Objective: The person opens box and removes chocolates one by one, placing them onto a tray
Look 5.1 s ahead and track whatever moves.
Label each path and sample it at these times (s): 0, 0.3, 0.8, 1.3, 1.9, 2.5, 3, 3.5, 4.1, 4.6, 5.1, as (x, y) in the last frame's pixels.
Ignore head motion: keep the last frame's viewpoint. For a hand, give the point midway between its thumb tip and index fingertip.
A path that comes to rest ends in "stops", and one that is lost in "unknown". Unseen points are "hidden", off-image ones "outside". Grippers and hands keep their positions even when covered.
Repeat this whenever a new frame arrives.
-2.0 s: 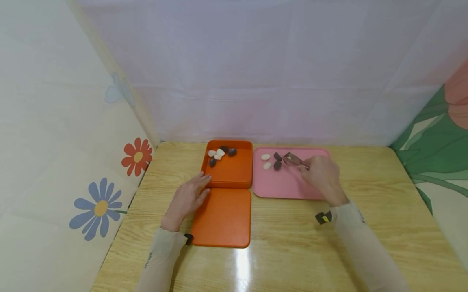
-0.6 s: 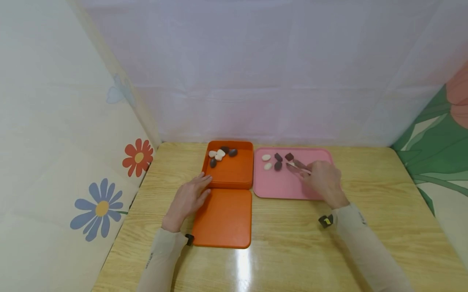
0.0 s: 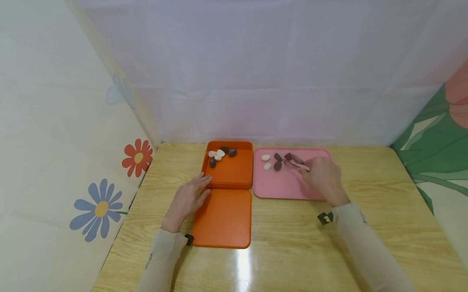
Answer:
metal tongs: (296, 163) (293, 161) (286, 156) (276, 153) (268, 149) (258, 145) (250, 147) (246, 150) (245, 151) stops
right hand: (293, 169) (288, 169) (280, 161) (270, 155) (261, 153) (251, 150) (246, 153) (242, 155) (242, 156) (239, 159) (239, 161)

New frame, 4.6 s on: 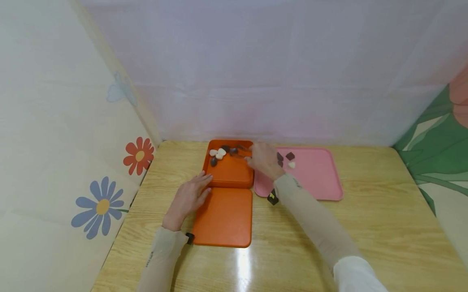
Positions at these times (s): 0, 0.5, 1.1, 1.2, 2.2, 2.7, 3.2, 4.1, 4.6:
metal tongs: (244, 152) (244, 152) (243, 153) (243, 153) (243, 154) (247, 152) (251, 150) (260, 152) (265, 156)
dark oval chocolate: (234, 151) (234, 151) (234, 151) (234, 151) (236, 150) (239, 148) (243, 146) (250, 146) (255, 150)
right hand: (241, 158) (241, 160) (237, 157) (237, 158) (239, 160) (242, 159) (246, 159) (255, 162) (260, 164)

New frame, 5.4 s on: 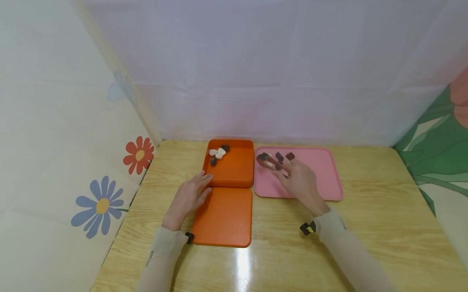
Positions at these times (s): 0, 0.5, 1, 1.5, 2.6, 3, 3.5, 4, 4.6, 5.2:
metal tongs: (272, 163) (278, 170) (280, 177) (280, 180) (280, 180) (280, 177) (274, 173) (266, 168) (258, 162) (248, 155)
dark oval chocolate: (263, 157) (268, 163) (269, 170) stops
right hand: (268, 171) (273, 177) (276, 185) (276, 189) (277, 188) (274, 184) (270, 179) (263, 179) (254, 171) (244, 162)

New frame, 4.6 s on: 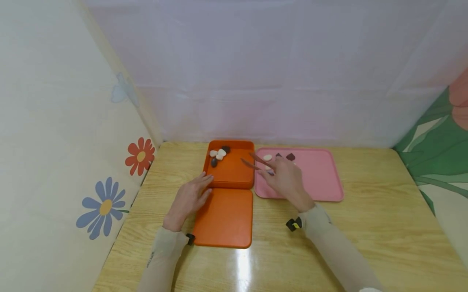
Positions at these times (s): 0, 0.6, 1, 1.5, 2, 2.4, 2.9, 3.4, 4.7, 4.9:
metal tongs: (258, 163) (249, 156) (241, 153) (235, 155) (232, 155) (229, 156) (227, 157) (228, 160) (239, 164) (242, 166)
right hand: (254, 171) (245, 163) (237, 158) (231, 159) (227, 159) (226, 161) (227, 164) (226, 165) (233, 170) (236, 171)

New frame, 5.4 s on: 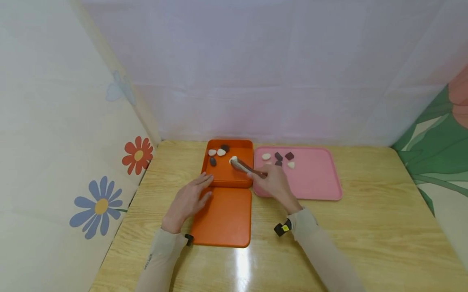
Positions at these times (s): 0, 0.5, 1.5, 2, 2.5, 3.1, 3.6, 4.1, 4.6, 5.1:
metal tongs: (247, 169) (250, 173) (273, 178) (280, 179) (287, 179) (290, 180) (292, 182) (290, 183) (291, 183) (294, 181)
white rounded chocolate: (233, 160) (236, 163) (258, 167) (265, 169) (274, 168) (277, 169) (279, 172) stops
right hand: (242, 176) (244, 179) (268, 183) (276, 184) (286, 184) (288, 186) (289, 187) (288, 188) (288, 188) (292, 186)

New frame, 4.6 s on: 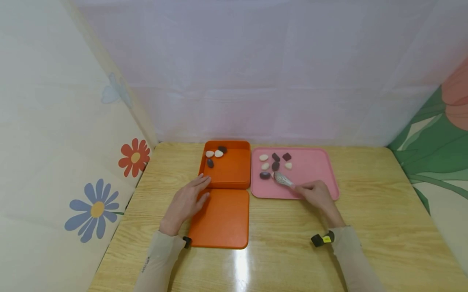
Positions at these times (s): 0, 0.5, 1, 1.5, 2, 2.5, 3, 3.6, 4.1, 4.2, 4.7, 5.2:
metal tongs: (288, 183) (291, 181) (291, 178) (289, 171) (288, 165) (277, 159) (265, 154) (250, 150) (240, 152) (239, 153) (230, 157) (226, 162)
right hand: (285, 189) (290, 187) (291, 184) (288, 178) (285, 177) (273, 168) (258, 160) (244, 155) (237, 158) (236, 159) (227, 163) (223, 166)

